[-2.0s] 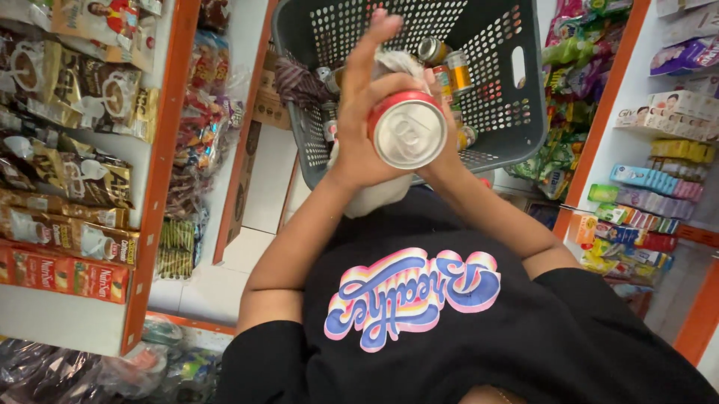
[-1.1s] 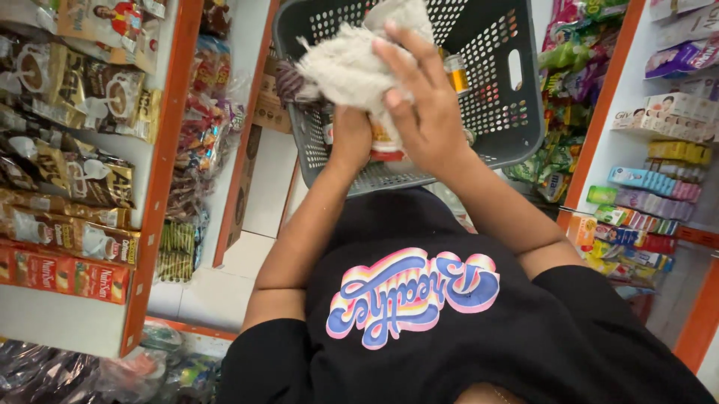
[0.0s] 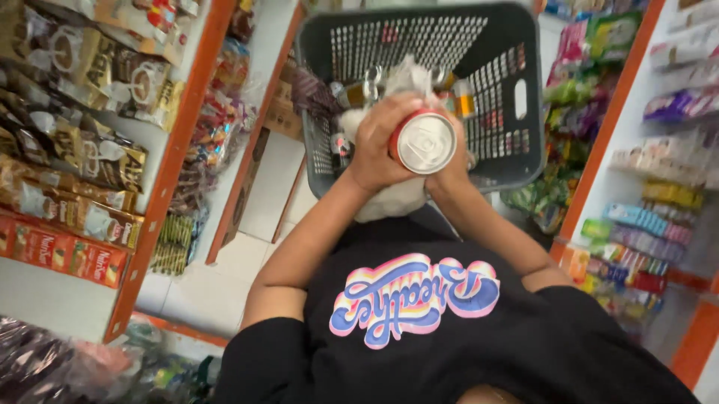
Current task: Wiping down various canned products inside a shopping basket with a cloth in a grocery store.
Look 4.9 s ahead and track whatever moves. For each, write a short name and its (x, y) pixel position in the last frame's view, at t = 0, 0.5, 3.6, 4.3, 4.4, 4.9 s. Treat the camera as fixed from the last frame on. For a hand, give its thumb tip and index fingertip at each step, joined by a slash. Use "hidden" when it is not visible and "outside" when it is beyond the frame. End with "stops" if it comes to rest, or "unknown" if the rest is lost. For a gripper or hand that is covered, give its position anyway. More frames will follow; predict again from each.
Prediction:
red drink can: (422, 140) (372, 138) hidden hidden hidden hidden
off-white cloth: (393, 193) (439, 156) hidden (381, 150) stops
left hand: (443, 165)/(419, 104) (402, 161)/(361, 104) outside outside outside (214, 246)/(175, 192)
right hand: (447, 98)/(432, 104) (415, 144)/(418, 122) unknown

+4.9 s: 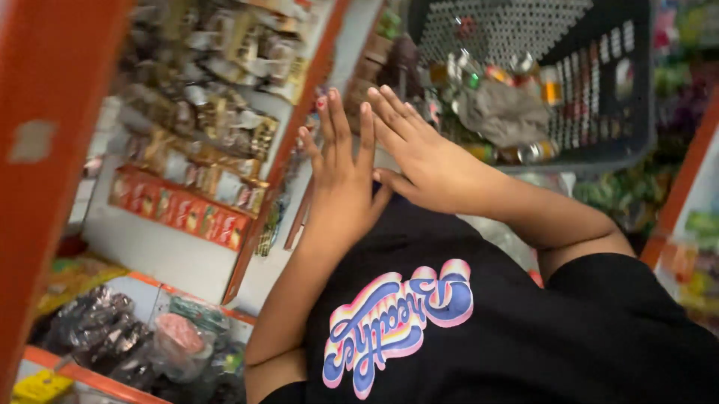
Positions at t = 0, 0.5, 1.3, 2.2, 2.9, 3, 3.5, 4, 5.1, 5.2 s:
off-white cloth: (502, 112) (502, 112) (502, 112) (502, 112) (502, 112) (502, 112) (502, 112) (469, 84) (557, 79) (561, 73)
orange and yellow labelled can: hidden (535, 56) (535, 56) (535, 56) (535, 56) (541, 54) (541, 72) (540, 63) (500, 58) (504, 52)
left hand: (387, 175)/(364, 107) (441, 172)/(436, 122) (440, 163)/(440, 160) (450, 154)/(441, 155) (454, 140)/(447, 136) (457, 137)/(454, 130) (473, 125)/(474, 114) (482, 100)/(485, 91) (499, 78)/(501, 56) (508, 79)/(507, 42)
right hand: (381, 175)/(366, 106) (463, 119)/(479, 118) (476, 146)/(496, 151) (503, 137)/(513, 145) (533, 66)/(544, 43) (532, 59)/(548, 45) (529, 83)/(540, 60) (542, 75)/(528, 51) (543, 40)/(544, 37) (544, 31)/(546, 31)

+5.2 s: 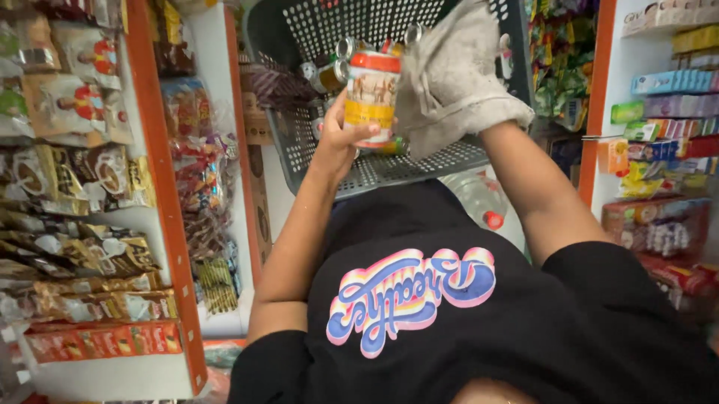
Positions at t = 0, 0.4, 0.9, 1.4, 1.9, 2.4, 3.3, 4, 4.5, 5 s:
off-white cloth: (455, 81) (468, 94) (410, 118) (378, 102) (403, 103) (387, 124) (362, 84) (389, 147) (339, 115) (392, 163)
orange and yellow labelled can: (371, 99) (382, 126) (378, 183) (380, 167) (374, 142) (382, 179) (386, 131) (350, 108) (369, 169) (350, 118)
left hand: (381, 129)/(373, 86) (412, 153)/(381, 91) (399, 168)/(397, 130) (393, 169)/(392, 123) (401, 160)/(365, 92) (394, 190)/(394, 127) (415, 145)/(373, 95) (389, 119)/(321, 77) (392, 166)/(377, 109) (411, 132)/(333, 82)
right hand: (404, 71)/(408, 69) (396, 69)/(405, 78) (466, 19)/(452, 49) (392, 109)/(406, 88) (428, 89)/(444, 105) (430, 84)/(423, 106) (399, 101)/(403, 81) (398, 100)/(387, 81) (365, 96)/(365, 97) (417, 113)/(402, 106)

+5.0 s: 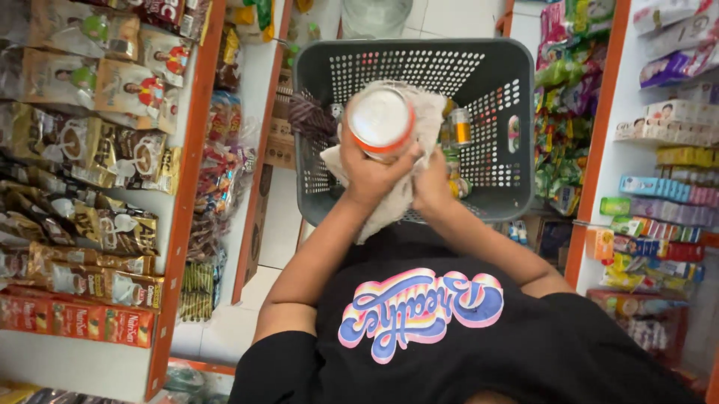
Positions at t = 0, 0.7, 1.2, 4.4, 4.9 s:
off-white cloth: (399, 180) outside stops
orange and yellow labelled can: (380, 123) (322, 170) (18, 359) hidden hidden
left hand: (422, 150)/(362, 99) (373, 194)/(294, 130) outside outside outside
right hand: (423, 142)/(410, 135) (368, 168)/(352, 142) (141, 364)/(63, 309) unknown

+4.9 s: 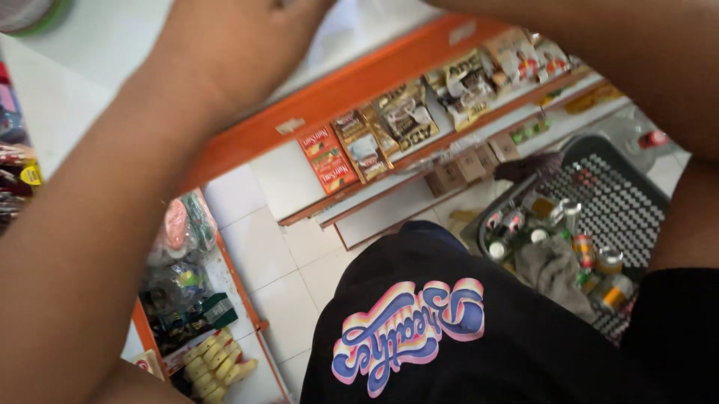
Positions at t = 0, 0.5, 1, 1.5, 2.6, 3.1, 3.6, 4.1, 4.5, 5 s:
off-white cloth: (550, 275) (550, 275) (550, 275) (698, 327) (663, 312) outside outside outside outside outside
green drink can: (498, 249) (498, 249) (498, 249) (498, 249) (534, 276) (595, 295) (595, 284) (596, 305) (602, 305) (601, 312)
left hand: outside (483, 184)/(517, 87) (562, 311)/(602, 272) (571, 315)/(587, 284) (569, 299)/(578, 276) (630, 323)/(638, 283) (638, 305)/(650, 295) (644, 343)/(645, 309) (643, 347)/(638, 309) (630, 353)/(625, 305)

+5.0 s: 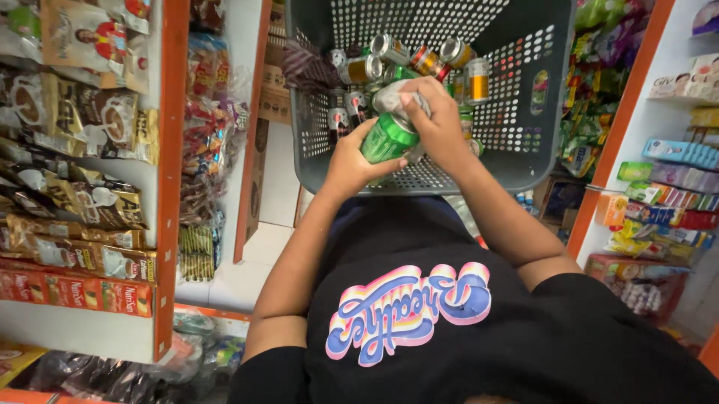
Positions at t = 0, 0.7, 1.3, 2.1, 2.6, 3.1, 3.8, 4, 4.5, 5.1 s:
off-white cloth: (395, 98) (410, 127) (441, 115) (460, 124) (468, 119) (470, 116) (443, 134) (469, 120) (396, 111) (455, 80)
green drink can: (389, 137) (405, 138) (406, 132) (408, 122) (408, 122) (408, 122) hidden hidden hidden hidden
orange and yellow labelled can: (472, 139) (472, 139) (472, 139) hidden hidden hidden (396, 135) (403, 143) (402, 149) (410, 152)
left hand: (406, 168)/(385, 124) (414, 158)/(400, 127) (405, 158)/(401, 139) (411, 151)/(414, 135) (413, 149)/(415, 132) (417, 145)/(419, 127) (415, 137)/(404, 98) (415, 166)/(401, 105) (416, 169)/(371, 104) (417, 190)/(392, 109)
right hand: (403, 99)/(401, 97) (404, 151)/(411, 115) (401, 124)/(401, 115) (474, 117)/(481, 114) (479, 119)/(487, 104) (478, 123)/(494, 98) (457, 121)/(457, 86) (495, 84)/(504, 62) (390, 126)/(411, 115) (477, 92)/(475, 75)

